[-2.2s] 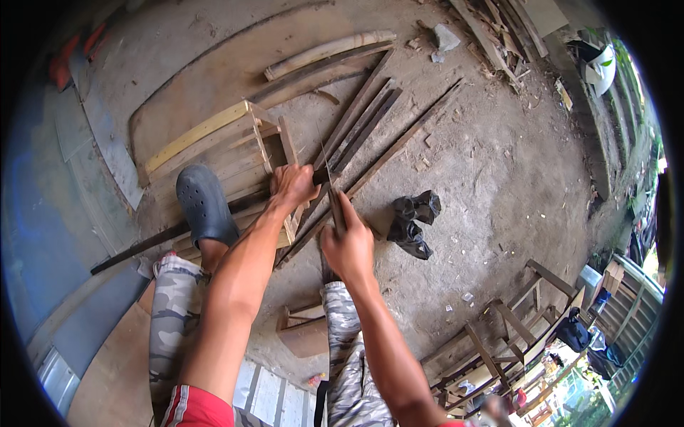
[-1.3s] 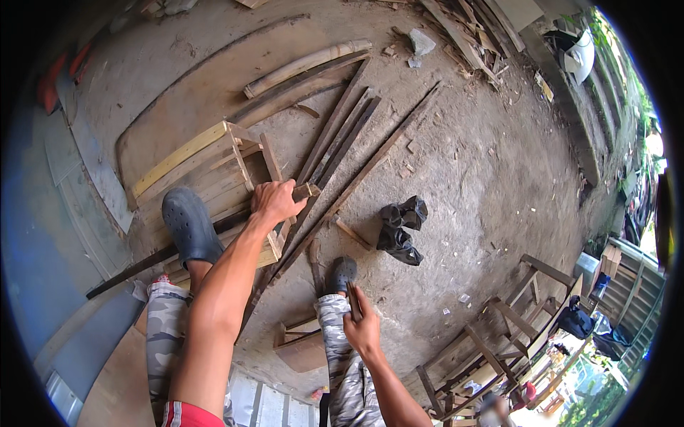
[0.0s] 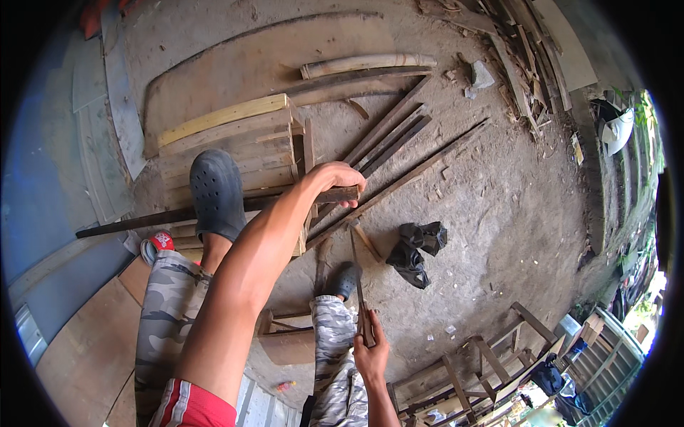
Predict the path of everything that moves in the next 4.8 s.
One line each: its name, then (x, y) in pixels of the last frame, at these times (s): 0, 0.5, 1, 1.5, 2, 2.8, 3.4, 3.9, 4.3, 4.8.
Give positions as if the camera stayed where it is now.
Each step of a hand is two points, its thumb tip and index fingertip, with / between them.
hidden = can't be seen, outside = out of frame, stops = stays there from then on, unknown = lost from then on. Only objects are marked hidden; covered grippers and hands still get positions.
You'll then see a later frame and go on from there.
long dark wooden plank: (250, 204) (260, 202) (254, 202) (254, 202) (254, 202) (254, 202) (222, 233) (230, 235) (236, 234) (254, 230)
hand saw: (360, 290) (361, 286) (365, 290) (364, 293) (367, 292) (385, 221) (368, 213) (371, 192) stops
left hand: (364, 188)/(358, 199) (354, 190)/(352, 193) (344, 183)/(346, 187) (322, 161)/(323, 165) (331, 159)/(327, 163) (278, 137)/(274, 134) (287, 215)/(281, 227) (278, 227)/(289, 210) (301, 217)/(298, 212) (266, 176)/(252, 166)
right hand: (361, 337)/(373, 312) (356, 327)/(371, 301) (358, 332)/(373, 309) (358, 335)/(373, 313) (359, 337)/(376, 314) (368, 227)/(375, 216) (337, 228)/(354, 206) (340, 228)/(352, 203) (340, 227)/(351, 203) (342, 223)/(354, 201)

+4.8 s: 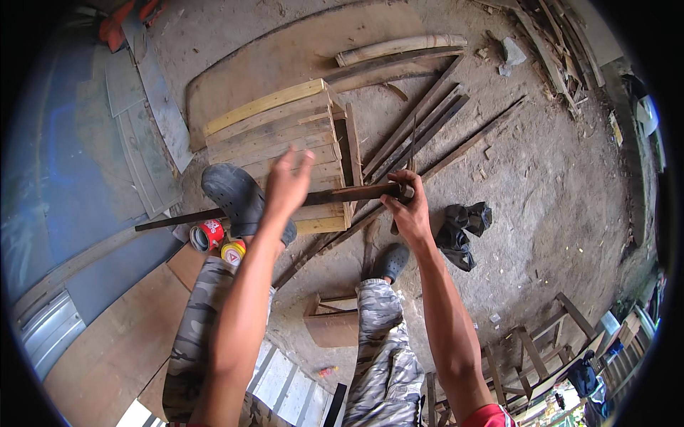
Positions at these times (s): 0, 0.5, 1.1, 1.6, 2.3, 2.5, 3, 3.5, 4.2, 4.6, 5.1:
long dark wooden plank: (299, 200) (289, 201) (271, 212) (248, 225) (232, 193) (245, 191) (363, 221) (354, 273) (367, 250) (379, 253) (394, 291)
hand saw: (411, 165) (417, 173) (395, 211) (397, 257) (341, 292) (330, 278) (325, 313) (360, 301) (386, 264) (372, 316) (372, 316)
left hand: (310, 152)/(296, 144) (363, 206)/(358, 173) (303, 205)/(280, 209) (313, 217)/(314, 224) (290, 241)/(293, 247) (311, 253)/(308, 259) (339, 252)/(328, 244) (321, 257)/(310, 251) (323, 250)/(313, 243) (335, 249)/(323, 240) (354, 274)/(346, 254)
right hand: (385, 197)/(396, 174) (383, 193)/(399, 173) (408, 198)/(424, 180) (408, 259)/(423, 245) (341, 312)/(349, 299) (344, 306)/(346, 297) (357, 281)/(367, 273) (383, 256)/(386, 240) (384, 232)/(390, 220) (368, 225)/(369, 210) (384, 245)/(379, 239)

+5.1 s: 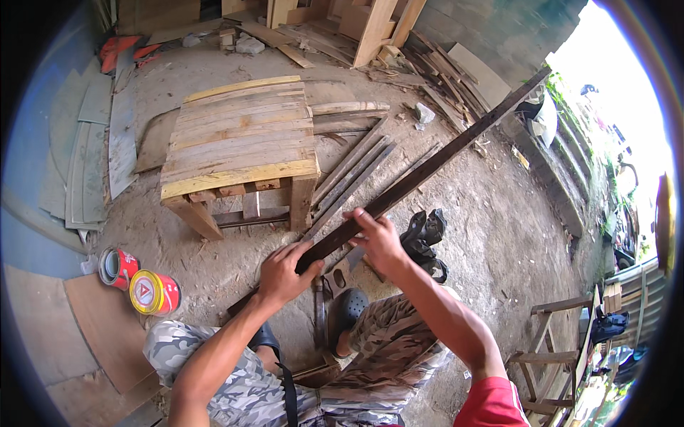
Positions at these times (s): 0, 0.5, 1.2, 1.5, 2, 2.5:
long dark wooden plank: (401, 189) (382, 225) (371, 240) (372, 241) (367, 235) (368, 230)
left hand: (323, 264)/(309, 240) (284, 287)/(271, 294) (272, 287)/(276, 296) (274, 294)/(269, 294) (294, 307)/(267, 309) (279, 305)/(271, 305)
right hand: (359, 209)/(349, 214) (362, 227)/(359, 230) (338, 258)/(335, 269) (326, 271)/(328, 275) (317, 274)/(322, 277) (313, 274)/(317, 274)

